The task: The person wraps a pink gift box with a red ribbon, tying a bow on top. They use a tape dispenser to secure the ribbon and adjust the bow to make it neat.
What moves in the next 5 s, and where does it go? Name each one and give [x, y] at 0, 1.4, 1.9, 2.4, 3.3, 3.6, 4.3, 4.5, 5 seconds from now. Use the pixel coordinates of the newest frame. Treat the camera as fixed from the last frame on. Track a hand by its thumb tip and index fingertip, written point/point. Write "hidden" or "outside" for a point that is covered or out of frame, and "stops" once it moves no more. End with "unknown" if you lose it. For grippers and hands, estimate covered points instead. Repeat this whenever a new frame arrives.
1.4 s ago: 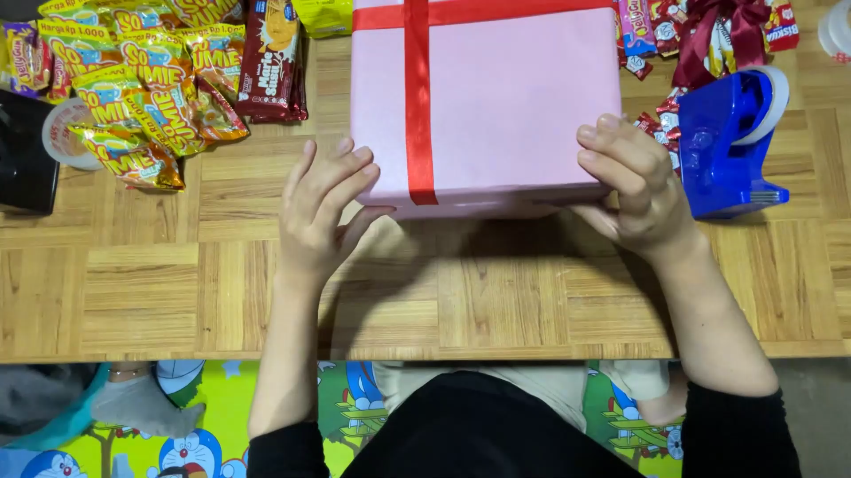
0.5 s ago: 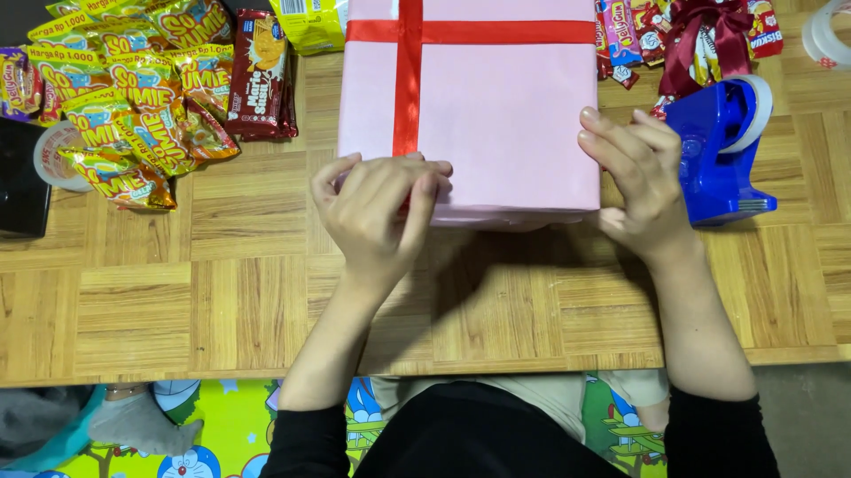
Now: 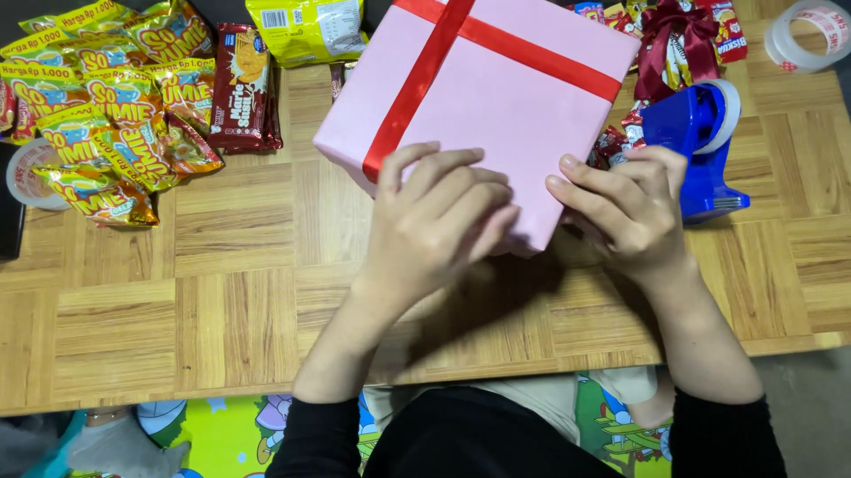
pink gift box with red ribbon: [479, 109] [459, 114] [453, 123] [457, 104] [462, 97] [460, 97] [453, 98] [453, 101] [446, 97]
left hand: [516, 197]/[503, 192] [295, 69]/[280, 36] [490, 167]/[473, 106] [496, 165]/[496, 121] [438, 135]/[418, 92] [429, 139]/[423, 108] [364, 134]/[363, 103] [334, 116]/[337, 85] [409, 157]/[412, 135]
right hand: [553, 198]/[549, 179] [402, 200]/[374, 164] [560, 46]/[546, 30] [564, 59]/[551, 37] [602, 134]/[596, 130] [605, 123]/[594, 118] [503, 118]/[519, 64] [496, 92]/[512, 37] [504, 91]/[515, 43]

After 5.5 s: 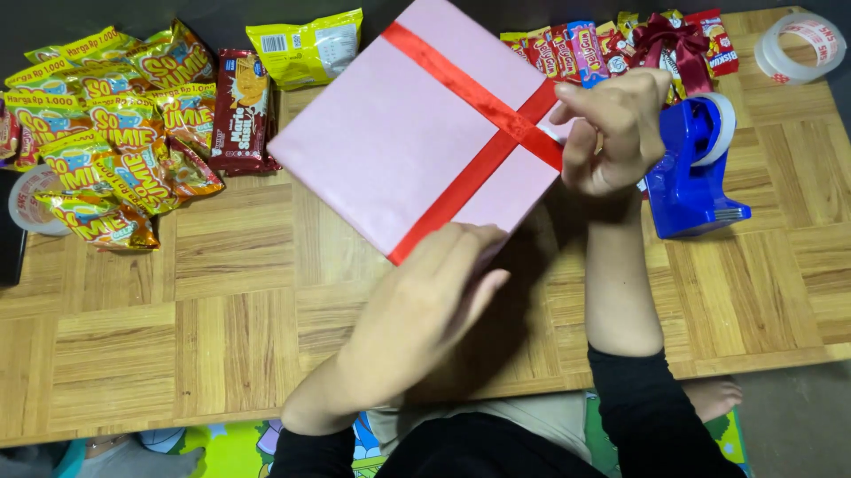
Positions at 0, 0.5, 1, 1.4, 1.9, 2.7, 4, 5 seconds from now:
pink gift box with red ribbon: [445, 143] [437, 146] [436, 139] [442, 127] [441, 124] [460, 113] stops
maroon satin ribbon bow: [673, 44] [673, 44] [673, 44] [673, 44] [673, 44] [674, 37] [682, 103] [514, 145]
left hand: [500, 279]/[498, 233] [481, 212]/[481, 174] [542, 312]/[520, 266] [588, 251]/[562, 225] [589, 215]/[578, 194] [684, 141]/[696, 104] [606, 195]/[631, 129] [497, 142]/[498, 122]
right hand: [577, 112]/[559, 90] [489, 136]/[483, 97] [558, 91]/[555, 59] [620, 45]/[628, 8] [751, 30]/[743, 16] [729, 18]/[726, 11] [733, 88]/[746, 55] [550, 133]/[552, 76]

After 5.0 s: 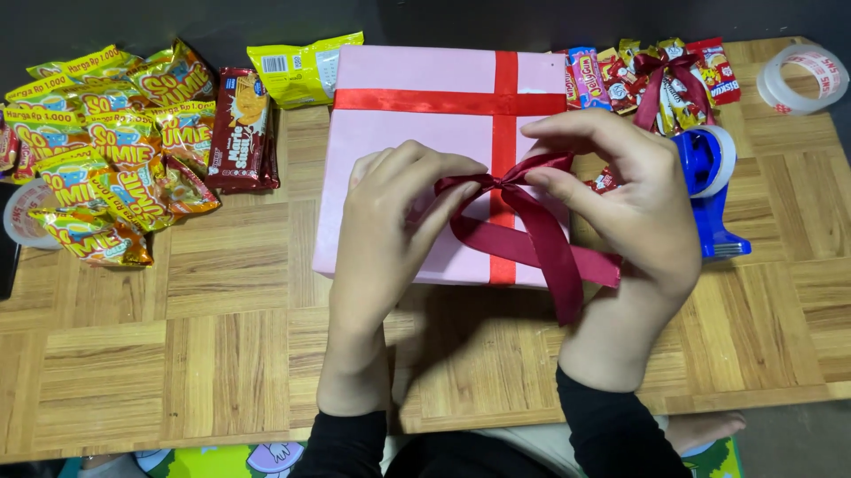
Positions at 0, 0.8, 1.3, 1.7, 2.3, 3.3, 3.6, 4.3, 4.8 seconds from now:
pink gift box with red ribbon: [445, 162] [445, 162] [445, 162] [445, 162] [470, 181] [485, 189] stops
maroon satin ribbon bow: [503, 186] [562, 126] [556, 107] [533, 108] [515, 124] [493, 114] [489, 117] [483, 185] [449, 180]
left hand: [479, 194]/[480, 175] [506, 220]/[445, 112] [393, 174]/[391, 165] [368, 162]/[337, 112] [507, 289]/[508, 246] [453, 236]/[447, 221] [476, 246]/[465, 238] [479, 201]/[472, 189] [450, 185]/[440, 181]
right hand: [534, 183]/[534, 129] [604, 137]/[634, 110] [586, 126]/[550, 112] [557, 118]/[539, 97] [585, 145]/[581, 108] [534, 170]/[524, 137] [516, 164]/[505, 116] [500, 189]/[498, 169] [499, 190]/[498, 172]

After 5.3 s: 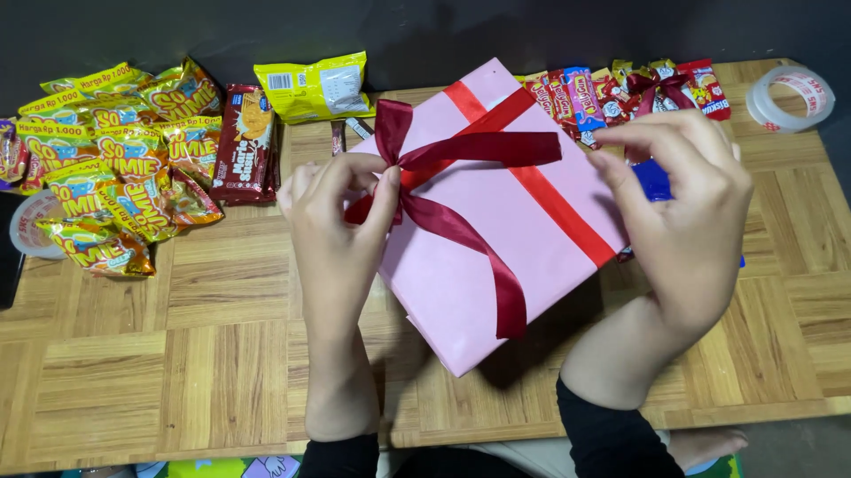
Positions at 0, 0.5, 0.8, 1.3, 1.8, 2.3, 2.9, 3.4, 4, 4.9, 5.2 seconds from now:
maroon satin ribbon bow: [402, 179] [396, 174] [391, 178] [409, 199] [456, 210] [466, 203] [462, 198] [453, 208] [463, 210] [471, 226] [467, 225]
left hand: [398, 174]/[391, 176] [395, 173]/[388, 172] [389, 176]/[378, 175] [402, 209]/[402, 196] [452, 219]/[448, 197] [451, 205]/[456, 179] [439, 206]/[449, 184] [430, 203]/[433, 184] [464, 222]/[446, 196] [456, 230]/[456, 224] [451, 228]/[450, 221]
right hand: [592, 157]/[606, 136] [530, 219]/[525, 207] [593, 182]/[584, 171] [621, 153]/[621, 133] [544, 222]/[542, 185] [488, 209]/[477, 165] [475, 210]/[471, 195] [467, 214]/[477, 204] [481, 223]/[478, 205] [488, 242]/[495, 222] [484, 241]/[493, 221]

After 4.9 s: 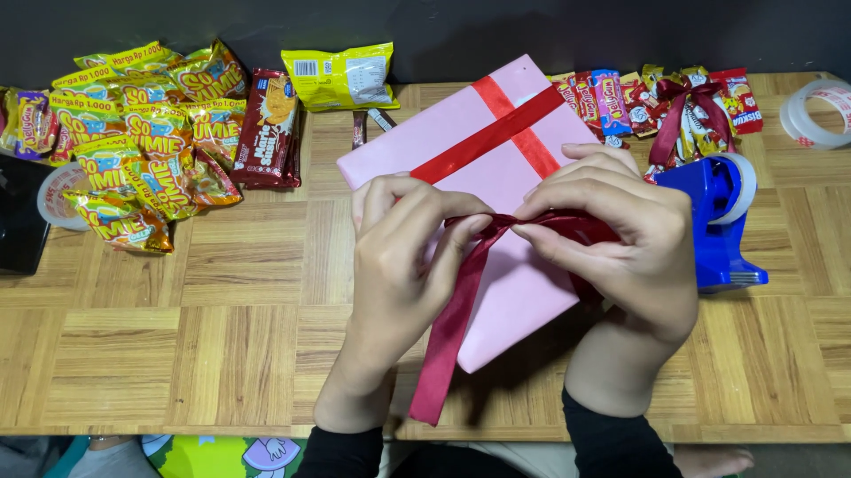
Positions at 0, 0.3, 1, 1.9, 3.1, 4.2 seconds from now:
maroon satin ribbon bow: [500, 222] [496, 221] [495, 212] [485, 187] [499, 216] [498, 208]
left hand: [484, 226]/[485, 219] [480, 223]/[479, 216] [474, 212]/[477, 207] [453, 200]/[456, 178] [496, 223]/[476, 219] [490, 218]/[477, 212]
right hand: [517, 239]/[525, 219] [512, 238]/[523, 218] [519, 227]/[524, 209] [531, 200]/[539, 158] [536, 198]/[552, 169] [520, 233]/[523, 214]

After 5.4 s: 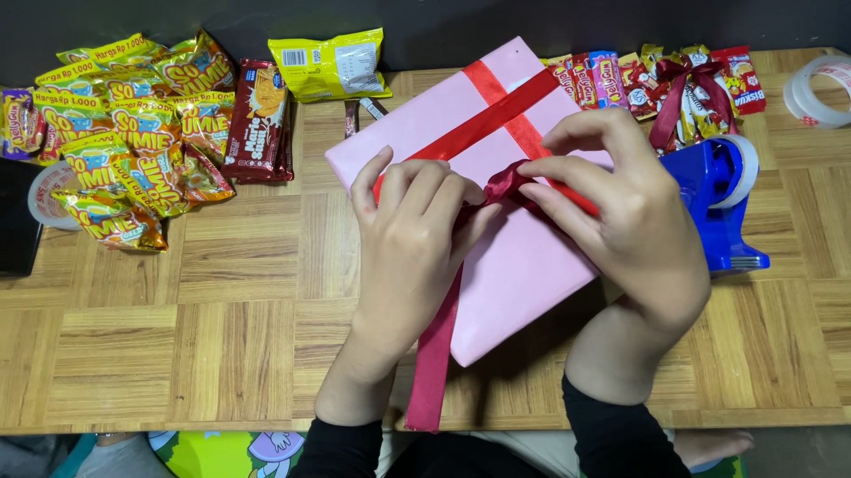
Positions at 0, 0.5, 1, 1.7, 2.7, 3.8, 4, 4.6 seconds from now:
maroon satin ribbon bow: [499, 190] [499, 186] [499, 186] [495, 189] [495, 191] [506, 173] [494, 179] [494, 190]
left hand: [497, 207]/[477, 197] [491, 202]/[472, 194] [491, 208]/[467, 201] [492, 208]/[475, 196] [489, 210]/[481, 192] [462, 183]/[456, 152] [472, 194]/[467, 158] [478, 201]/[463, 193]
right hand: [526, 188]/[530, 166] [525, 211]/[538, 192] [534, 196]/[532, 173] [506, 190]/[509, 176] [528, 179]/[524, 134] [537, 166]/[526, 144] [504, 193]/[504, 173] [511, 211]/[520, 190]

